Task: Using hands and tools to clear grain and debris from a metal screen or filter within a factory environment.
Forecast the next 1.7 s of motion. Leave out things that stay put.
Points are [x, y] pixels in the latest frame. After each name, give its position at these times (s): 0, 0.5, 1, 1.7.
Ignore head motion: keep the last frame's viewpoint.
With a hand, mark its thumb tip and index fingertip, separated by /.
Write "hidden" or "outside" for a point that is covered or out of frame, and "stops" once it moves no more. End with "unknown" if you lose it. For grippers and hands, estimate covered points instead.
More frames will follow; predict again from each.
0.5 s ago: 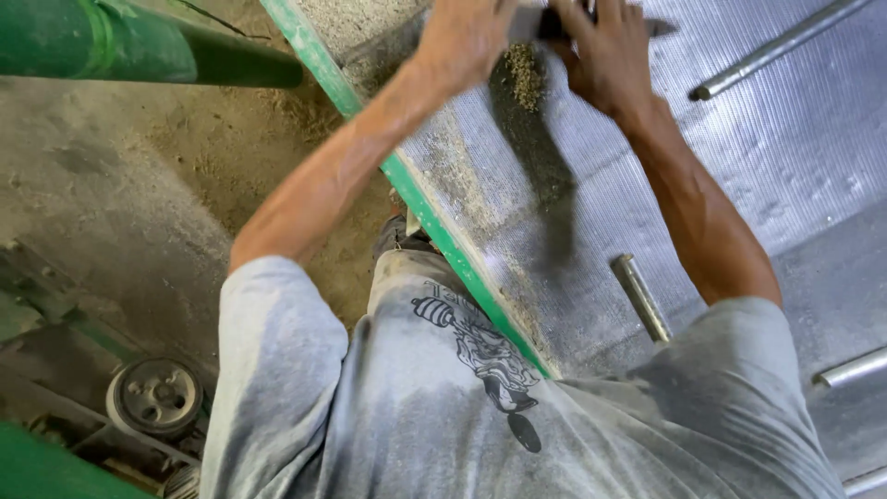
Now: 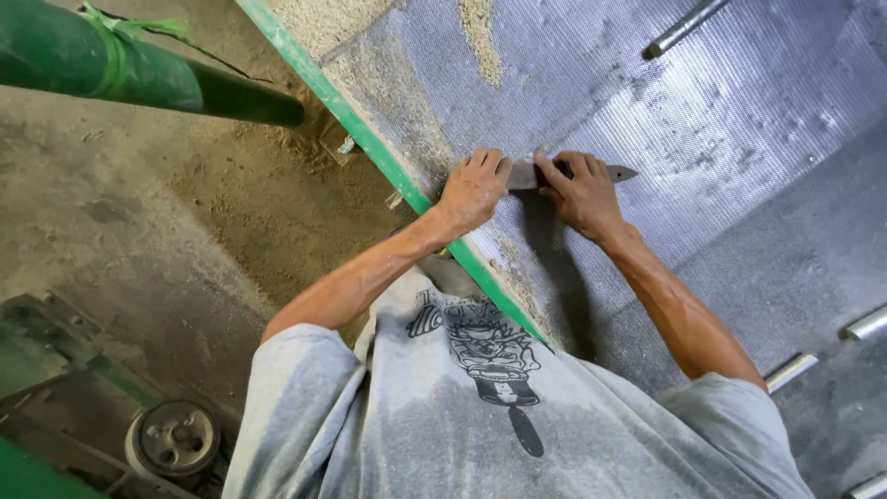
flat metal scraper blade: [541, 175] [517, 27] outside [568, 136]
left hand: [505, 189]/[508, 159] [465, 44]/[479, 12] [479, 45]/[491, 11] [528, 145]/[536, 115]
right hand: [545, 191]/[538, 155] [528, 36]/[515, 5] [552, 39]/[546, 12] [574, 153]/[569, 116]

